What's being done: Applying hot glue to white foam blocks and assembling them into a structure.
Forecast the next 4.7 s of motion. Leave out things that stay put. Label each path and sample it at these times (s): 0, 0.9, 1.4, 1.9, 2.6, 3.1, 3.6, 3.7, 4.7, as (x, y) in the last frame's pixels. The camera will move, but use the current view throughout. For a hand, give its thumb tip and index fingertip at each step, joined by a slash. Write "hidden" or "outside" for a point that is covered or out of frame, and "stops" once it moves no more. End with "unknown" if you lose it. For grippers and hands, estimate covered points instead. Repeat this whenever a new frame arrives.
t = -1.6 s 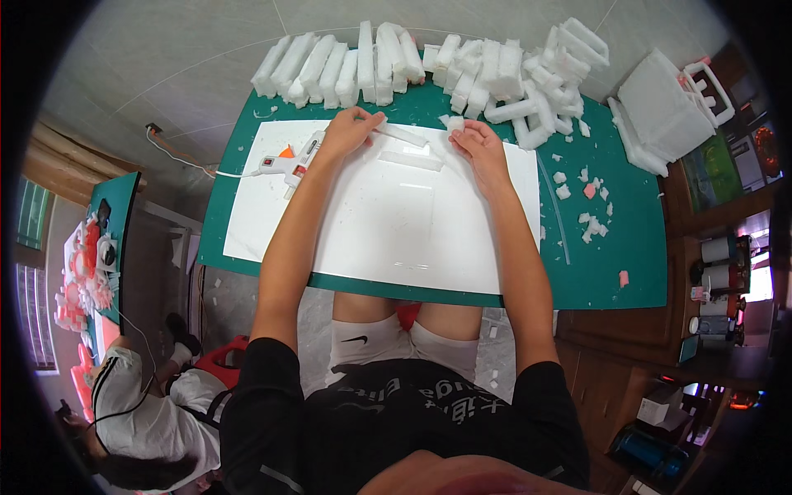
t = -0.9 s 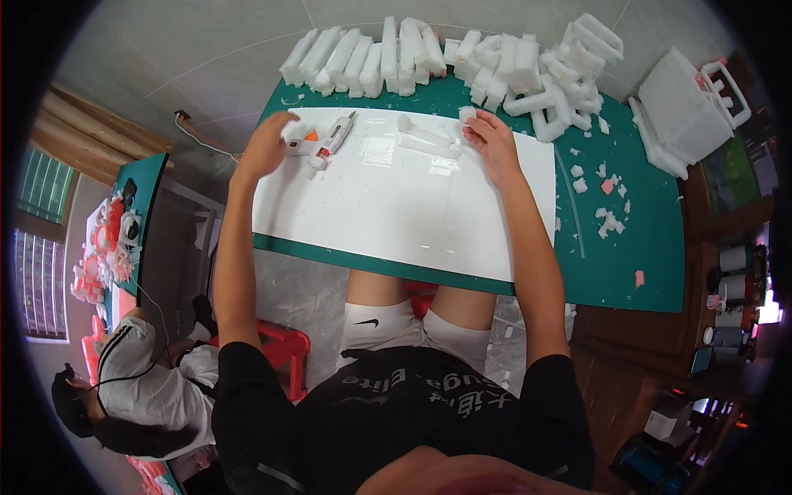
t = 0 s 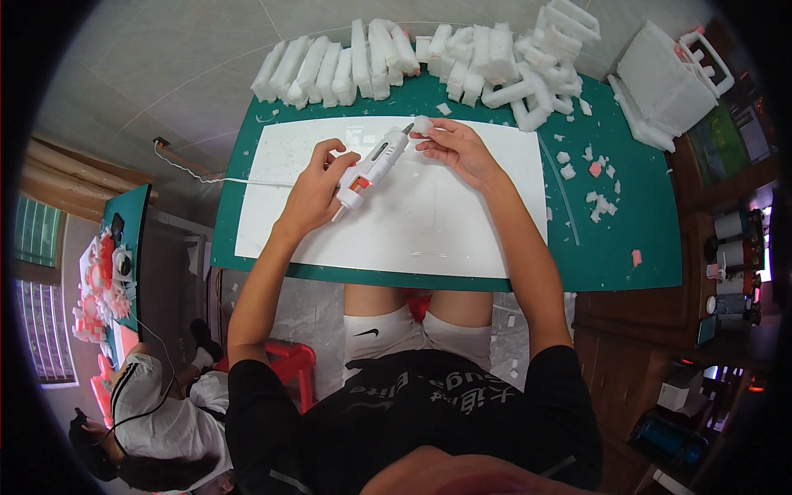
white hot glue gun: (364, 174) (367, 172) (309, 169) stops
small white foam block: (422, 125) (431, 120) (447, 110) (460, 109) (453, 118) (451, 116) (449, 118) stops
white foam strip with end block: (414, 139) (414, 139) (414, 139) (431, 144) (425, 119) (428, 124) (429, 126) (429, 127) (432, 139)
left hand: (347, 184)/(353, 158) (345, 186)/(355, 157) (280, 177)/(292, 154) (415, 143)/(427, 134) (424, 127)/(424, 112) (430, 131)/(432, 111) (435, 135)/(435, 112) (435, 134)/(435, 111) (436, 135)/(438, 118)
right hand: (433, 127)/(422, 124) (439, 123)/(428, 122) (457, 113)/(449, 112) (466, 114)/(464, 103) (467, 118)/(458, 110) (465, 120)/(458, 111) (463, 123)/(459, 114) (463, 123)/(459, 114) (454, 126)/(450, 102)

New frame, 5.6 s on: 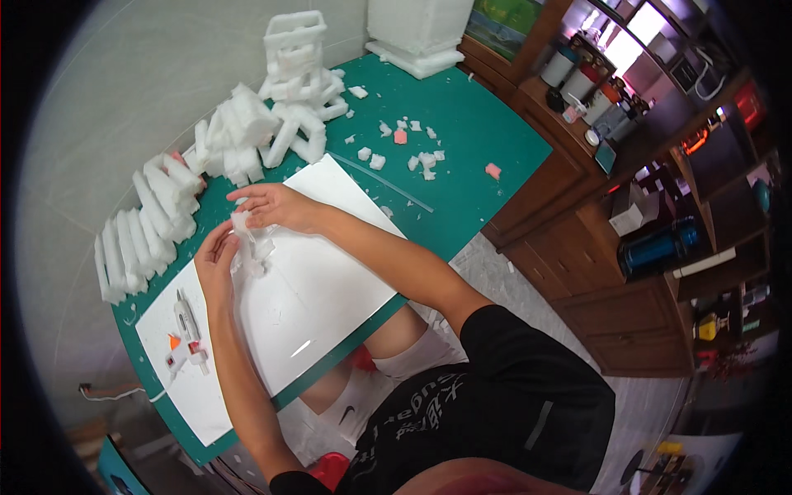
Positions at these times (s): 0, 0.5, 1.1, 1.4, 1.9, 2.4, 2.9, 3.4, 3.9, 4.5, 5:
small white foam block: (240, 220) (240, 223) (240, 223) (239, 224) (243, 223) (250, 216) (252, 215) (244, 213) (191, 216) (202, 212) (211, 210)
white foam strip with end block: (246, 245) (246, 248) (246, 248) (246, 250) (249, 248) (255, 246) (255, 244) (252, 241) (213, 246) (219, 242) (225, 240)
plain white foam strip: (262, 251) (262, 251) (262, 251) (262, 251) (262, 251) (262, 251) (262, 251) (262, 251) (254, 236) (241, 212) (238, 220)
left hand: (235, 237)/(231, 220) (233, 238)/(229, 222) (232, 238)/(227, 221) (233, 239)/(228, 222) (235, 239)/(230, 221) (237, 235)/(236, 219) (244, 234)/(237, 218) (240, 232)/(225, 215) (194, 234)/(181, 221) (200, 233)/(186, 219) (208, 230)/(194, 217)
right hand: (247, 227)/(229, 198) (246, 229)/(228, 199) (245, 230)/(229, 203) (245, 232)/(229, 204) (249, 230)/(231, 204) (259, 219)/(239, 196) (262, 213)/(241, 195) (260, 202)/(243, 194) (261, 230)/(254, 222) (254, 221)/(246, 215) (254, 231)/(244, 220)

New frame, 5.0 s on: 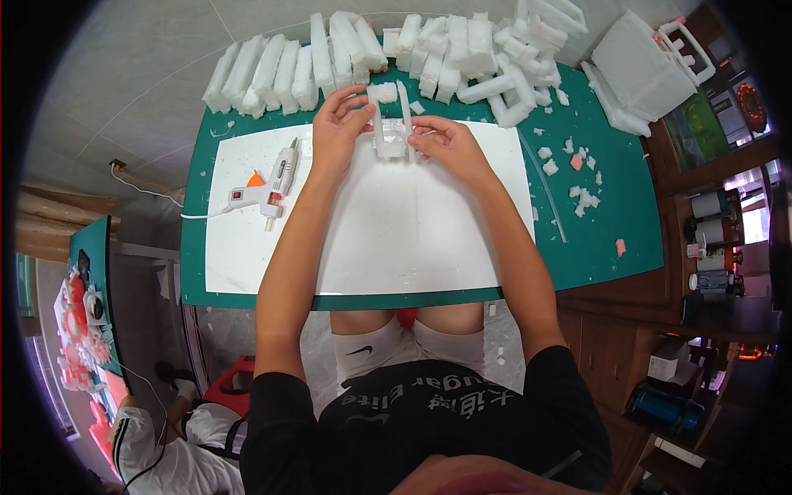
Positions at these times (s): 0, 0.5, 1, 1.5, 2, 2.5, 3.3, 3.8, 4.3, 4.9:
small white foam block: (385, 93) (391, 94) (395, 95) (387, 97) (398, 108) (416, 126) (413, 129) (413, 127) (411, 126) (402, 124)
white foam strip with end block: (379, 127) (384, 130) (385, 130) (390, 131) (394, 139) (411, 157) (412, 163) (412, 163) (411, 162) (402, 153)
plain white foam strip: (406, 119) (407, 120) (408, 120) (422, 112) (422, 138) (431, 149) stops
left hand: (370, 107)/(361, 86) (376, 108)/(366, 89) (379, 109)/(371, 92) (375, 110)/(367, 90) (384, 118)/(380, 97) (403, 130)/(407, 112) (406, 133)/(406, 122) (407, 134)/(406, 119) (406, 136)/(404, 120) (396, 123)/(395, 113)
right hand: (413, 140)/(406, 123) (413, 141)/(406, 125) (411, 138)/(408, 126) (425, 125)/(418, 116) (431, 134)/(439, 126) (426, 122)/(425, 104) (418, 132)/(416, 115) (417, 133)/(412, 114) (415, 134)/(409, 115) (419, 126)/(423, 108)

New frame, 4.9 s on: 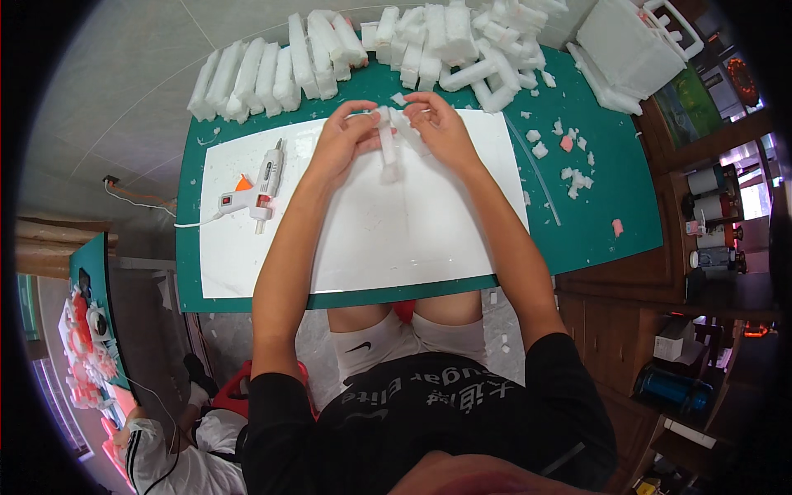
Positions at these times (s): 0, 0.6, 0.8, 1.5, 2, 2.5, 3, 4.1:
small white foam block: (385, 116) (357, 114) (356, 114) (362, 108) (365, 111) stops
white foam strip with end block: (387, 146) (375, 136) (377, 134) (387, 126) (391, 126) stops
plain white foam strip: (406, 131) (408, 122) (400, 112) (386, 110) stops
left hand: (379, 117)/(377, 106) (355, 113)/(343, 103) (355, 111)/(343, 104) (363, 110)/(359, 101) (366, 113)/(358, 101) (355, 102)/(356, 104) stops

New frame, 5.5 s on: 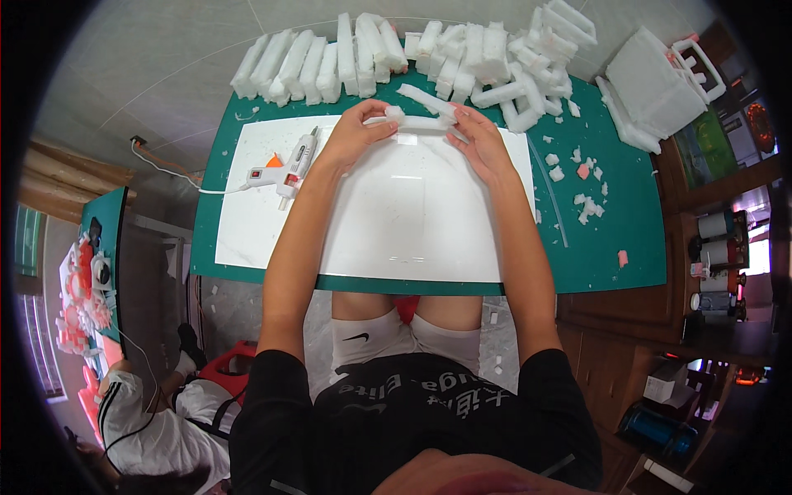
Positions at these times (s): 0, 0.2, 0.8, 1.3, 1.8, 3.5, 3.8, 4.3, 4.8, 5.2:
white hot glue gun: (288, 174) (288, 174) (288, 174) (288, 174) (288, 174) (288, 174) (288, 174) (290, 173) (320, 192) (335, 193)
small white foam block: (395, 114) (385, 128) (370, 145) (364, 165) (366, 165) (360, 169) (360, 169) (360, 169) hidden hidden
white foam strip with end block: (418, 124) (411, 133) (396, 150) (388, 160) (391, 161) (385, 164) (385, 164) (385, 165) (381, 167) (387, 167)
plain white foam strip: (428, 101) (423, 104) (426, 120) (438, 134) (425, 144) (423, 142) (424, 143) (438, 148) (451, 153) (451, 153)
left hand: (395, 124)/(390, 109) (387, 138)/(382, 124) (372, 156)/(364, 143) (365, 173)/(354, 155) (368, 174)/(359, 160) (341, 182)/(337, 151) (254, 183)/(262, 158) (264, 184)/(277, 157) (303, 199)/(316, 175) (318, 202)/(326, 181)
right hand: (456, 110)/(446, 106) (453, 110)/(443, 106) (455, 112)/(447, 107) (439, 123)/(443, 114) (415, 142)/(417, 139) (426, 132)/(419, 130) (433, 143)/(419, 127) (412, 160)/(409, 146) (396, 167)/(399, 152) (390, 172)/(392, 156)

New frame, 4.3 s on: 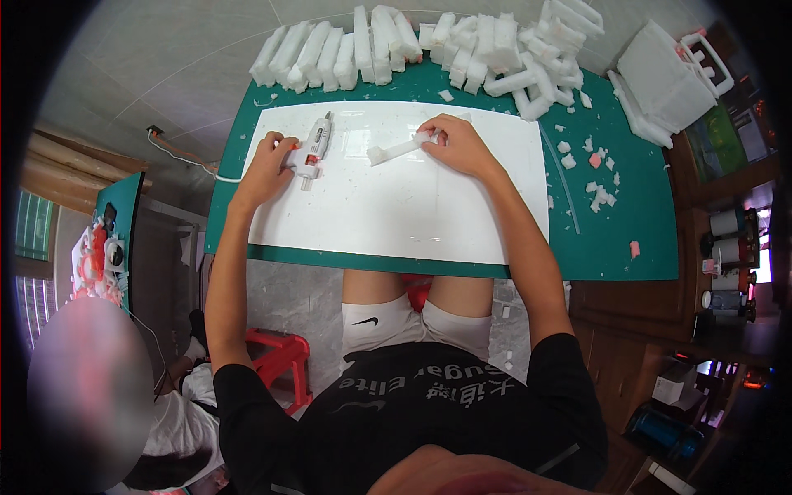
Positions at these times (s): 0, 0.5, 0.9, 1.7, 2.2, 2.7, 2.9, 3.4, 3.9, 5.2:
white hot glue gun: (306, 156) (335, 172) (350, 174) (340, 174) (296, 177) (298, 176) (288, 183) (282, 184) stops
small white foam block: (375, 153) hidden hidden hidden (355, 154) stops
white foam strip with end block: (400, 150) (395, 151) (402, 152) (395, 153) (382, 156) stops
plain white foam strip: (450, 132) (464, 137) (464, 137) (464, 137) (464, 137) (464, 137) (464, 137) (438, 132) (401, 125) (381, 146)
left hand: (280, 167)/(293, 141) (319, 180)/(331, 157) (333, 183)/(342, 163) (324, 185)/(332, 164) (289, 193)/(292, 178) (290, 194)/(292, 182) (283, 193)/(286, 171) (259, 200)/(267, 173) (256, 189)/(263, 165) (349, 145)/(347, 143)
right hand: (425, 145)/(423, 133) (410, 152)/(413, 138) (404, 157)/(407, 142) (404, 156)/(405, 143) (407, 157)/(407, 144) (407, 157)/(407, 144) (408, 160)/(407, 143) (453, 140)/(449, 127) (430, 137)/(427, 128) (419, 153)/(408, 137)

